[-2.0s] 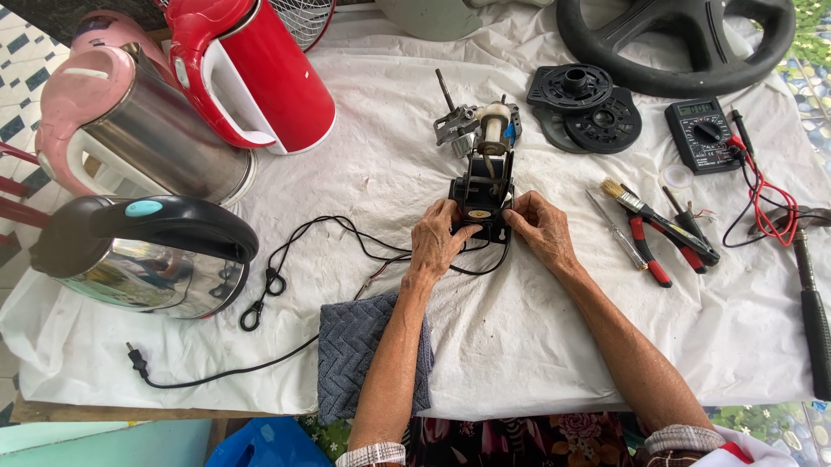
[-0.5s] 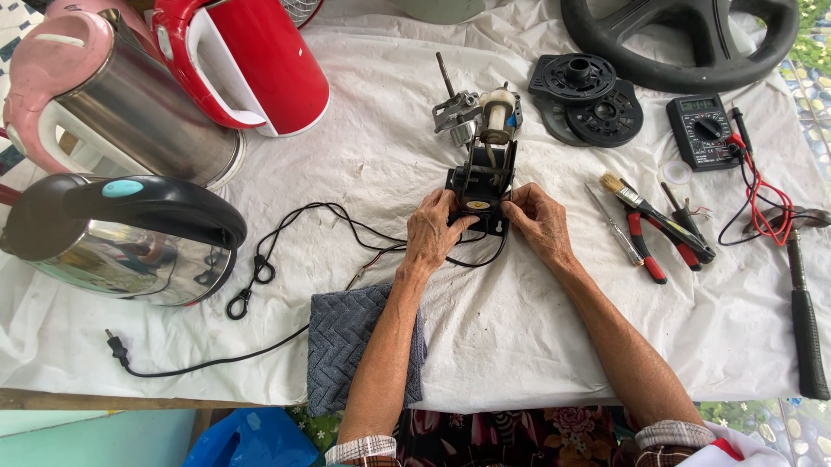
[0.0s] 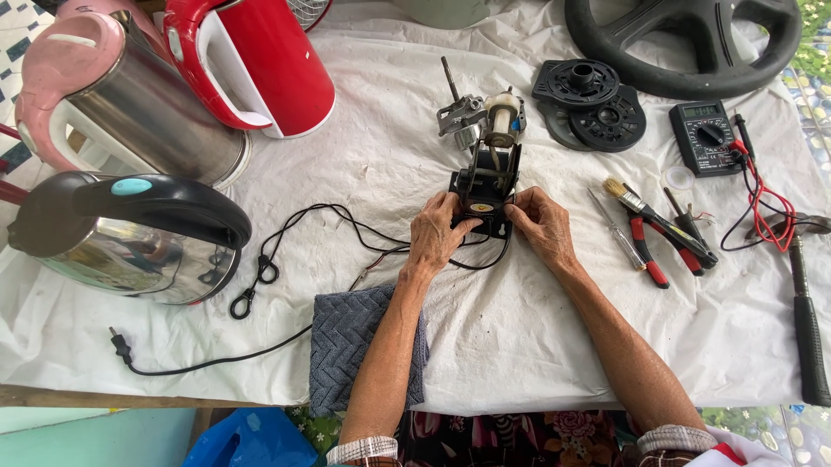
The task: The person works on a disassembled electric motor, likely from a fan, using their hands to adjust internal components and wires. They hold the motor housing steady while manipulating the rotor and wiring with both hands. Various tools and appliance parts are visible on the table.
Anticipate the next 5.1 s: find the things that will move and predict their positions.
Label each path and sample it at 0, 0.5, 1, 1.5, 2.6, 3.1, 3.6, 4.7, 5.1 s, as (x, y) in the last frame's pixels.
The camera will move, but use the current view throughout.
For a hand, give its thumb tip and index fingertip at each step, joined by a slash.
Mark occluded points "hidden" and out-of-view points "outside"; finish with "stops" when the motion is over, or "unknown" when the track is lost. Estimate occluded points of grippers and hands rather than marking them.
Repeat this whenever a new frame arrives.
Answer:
left hand: (482, 219)/(459, 214) (483, 217)/(459, 212) (481, 219)/(459, 214) (480, 219)/(460, 213) (480, 217)/(461, 212) (481, 218)/(461, 213) (462, 197)/(454, 189) (479, 208)/(464, 208) (480, 211)/(463, 209)

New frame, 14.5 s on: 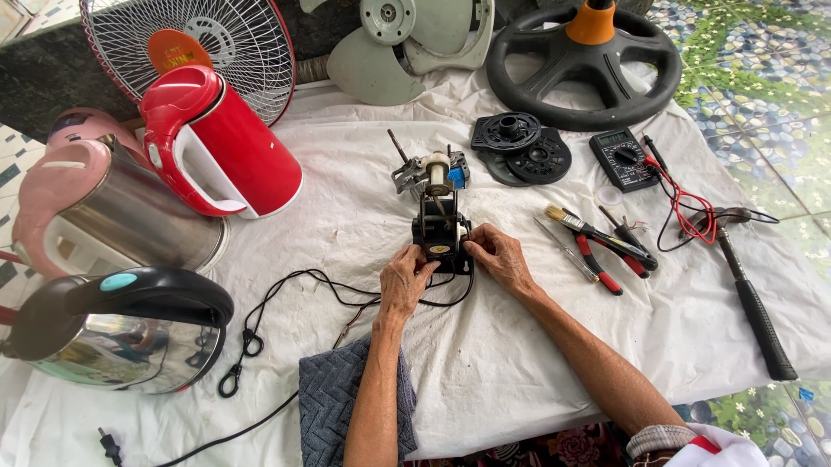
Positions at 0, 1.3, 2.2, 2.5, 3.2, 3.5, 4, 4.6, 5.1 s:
left hand: (439, 260)/(423, 264) (438, 261)/(423, 264) (432, 263)/(425, 267) (433, 258)/(424, 265) (440, 257)/(419, 241) (443, 258)/(430, 225) (441, 252)/(423, 222) (435, 250)/(422, 228) (437, 251)/(420, 230)
right hand: (465, 244)/(468, 244) (465, 242)/(467, 243) (467, 243)/(469, 243) (467, 241)/(469, 242) (464, 242)/(467, 242) (465, 243)/(468, 243) (463, 243)/(461, 233) (458, 250)/(451, 219) (461, 249)/(454, 221)

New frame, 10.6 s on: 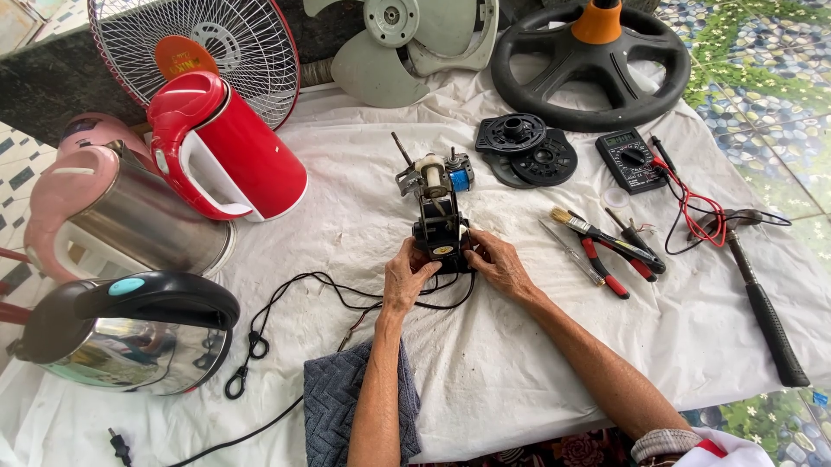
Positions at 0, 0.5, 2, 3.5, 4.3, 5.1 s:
left hand: (441, 260)/(428, 243) (442, 263)/(427, 244) (444, 261)/(430, 252) (404, 247)/(401, 235) (430, 251)/(419, 230) (438, 255)/(424, 233)

